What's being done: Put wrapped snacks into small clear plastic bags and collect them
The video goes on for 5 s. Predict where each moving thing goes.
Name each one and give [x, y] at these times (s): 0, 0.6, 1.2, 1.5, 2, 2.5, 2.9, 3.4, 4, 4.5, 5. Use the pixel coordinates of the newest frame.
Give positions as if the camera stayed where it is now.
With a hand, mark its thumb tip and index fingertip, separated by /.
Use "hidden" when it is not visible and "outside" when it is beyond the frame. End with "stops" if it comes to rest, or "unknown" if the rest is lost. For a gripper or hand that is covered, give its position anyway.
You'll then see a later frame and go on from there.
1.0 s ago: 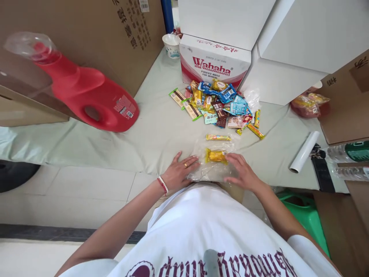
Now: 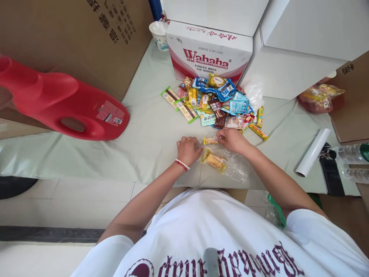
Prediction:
yellow wrapped cake: [214, 161] [212, 157] [220, 157] [227, 150] [350, 84] hidden hidden hidden hidden hidden hidden
small clear plastic bag: [222, 162] [221, 163] [221, 159] [226, 150] [349, 85] hidden hidden hidden hidden hidden hidden
small clear plastic bag: hidden hidden hidden hidden hidden hidden [252, 93] [246, 119] [219, 153] [217, 145] [199, 148]
left hand: [202, 147]/[198, 146] [198, 149]/[200, 151] [215, 155]/[208, 151] [233, 171]/[236, 159] [189, 163]/[193, 155] [183, 163]/[184, 160] [183, 163]/[186, 161] [181, 163]/[183, 163] [217, 158]/[214, 157] [207, 147]/[208, 150] [184, 152]/[183, 153]
right hand: [218, 139]/[217, 140] [210, 169]/[200, 161] [233, 160]/[230, 158] [233, 155]/[229, 150] [362, 90]/[361, 88] unknown

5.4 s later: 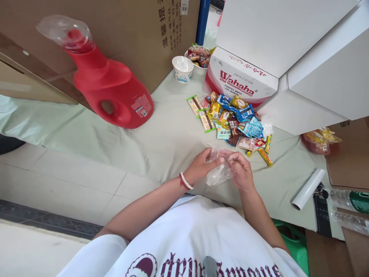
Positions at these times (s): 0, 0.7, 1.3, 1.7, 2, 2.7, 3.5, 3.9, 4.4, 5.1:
small clear plastic bag: [219, 168] [211, 162] [210, 170] [211, 169] [216, 173] [216, 176] [221, 175] [221, 175] [221, 175] [214, 181]
yellow wrapped cake: [224, 117] [224, 117] [224, 117] [224, 117] [224, 117] [224, 117] [224, 117] [224, 117] [236, 110] [217, 172]
left hand: [220, 157]/[215, 156] [200, 152]/[196, 152] [195, 157]/[191, 158] [213, 151]/[209, 158] [201, 160]/[195, 159] [204, 148]/[202, 151] [203, 174]/[206, 158] [203, 175]/[206, 159] [203, 176]/[205, 158] [188, 198]/[198, 180]
right hand: [229, 159]/[232, 160] [224, 150]/[225, 154] [234, 159]/[233, 163] [233, 166]/[232, 167] [244, 167]/[241, 170] [247, 173]/[245, 176] [244, 113]/[243, 105] [243, 119]/[247, 112] [236, 117]/[238, 108] [231, 209]/[229, 193]

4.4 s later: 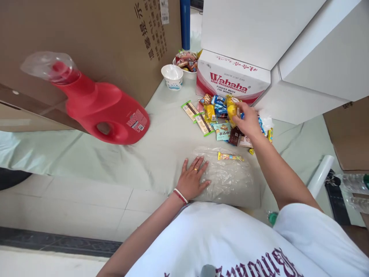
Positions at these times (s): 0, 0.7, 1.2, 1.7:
small clear plastic bag: [226, 178] [220, 184] [219, 169] [223, 172]
yellow wrapped cake: [232, 110] [222, 175] [219, 172] [218, 173]
left hand: [208, 181]/[208, 163] [196, 206]/[204, 186] [199, 169]/[199, 170] [203, 161]/[196, 158]
right hand: [232, 118]/[234, 107] [242, 211]/[237, 195] [243, 168]/[244, 174] [214, 156]/[214, 152]

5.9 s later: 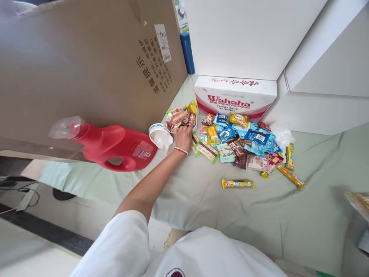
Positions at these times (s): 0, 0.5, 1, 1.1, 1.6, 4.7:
small clear plastic bag: hidden hidden outside outside [253, 212] [332, 154]
yellow wrapped cake: hidden hidden outside outside [253, 212] [332, 154]
white square bowl: [182, 121] [194, 128] [249, 162] [255, 181] [332, 155] [332, 155]
bunch of assorted snack packets: [181, 118] [185, 127] [190, 135] stops
left hand: [190, 131]/[193, 130] [182, 126]/[184, 123] [228, 174]/[235, 176] [246, 207]/[247, 206] [223, 219]/[233, 220] [255, 230]/[270, 227]

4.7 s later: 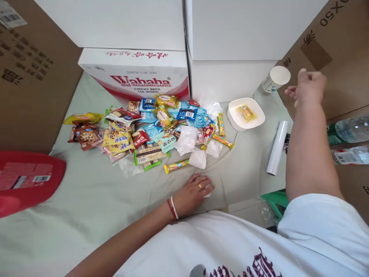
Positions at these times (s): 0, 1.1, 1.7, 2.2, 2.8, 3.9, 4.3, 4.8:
small clear plastic bag: [206, 193] [167, 196] [172, 196] [183, 193] [160, 202] [158, 190] [168, 193] [176, 197]
left hand: [203, 198]/[213, 190] [163, 200]/[166, 196] [168, 199]/[169, 201] [176, 202]/[178, 199] [152, 193]/[155, 201] [156, 199]/[156, 197] [163, 197]/[153, 201] [135, 192]/[139, 195]
right hand: [298, 69]/[288, 73] [163, 201]/[171, 199] [176, 197]/[182, 192] [190, 193]/[195, 187] [190, 189]/[194, 183] [191, 193]/[200, 189] [174, 188]/[181, 185] [194, 191]/[201, 187]

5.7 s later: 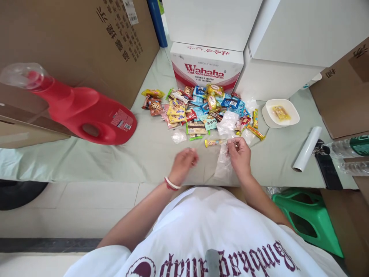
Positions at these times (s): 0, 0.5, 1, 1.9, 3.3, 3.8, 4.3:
small clear plastic bag: [224, 162] [218, 162] [211, 168] [197, 161] [213, 165] [213, 165] [206, 166]
yellow wrapped cake: [212, 102] [212, 102] [212, 102] [212, 102] [211, 97] [201, 160] [205, 161]
left hand: [197, 146]/[197, 154] [203, 142]/[201, 148] [203, 142]/[200, 150] [188, 141]/[183, 147] [199, 170]/[194, 152] [192, 166]/[187, 154] [184, 176]/[191, 166]
right hand: [227, 140]/[229, 144] [228, 140]/[230, 142] [211, 153]/[213, 152] [209, 153]/[211, 151] [212, 103]/[216, 97] [210, 168]/[204, 157] [224, 176]/[220, 177]

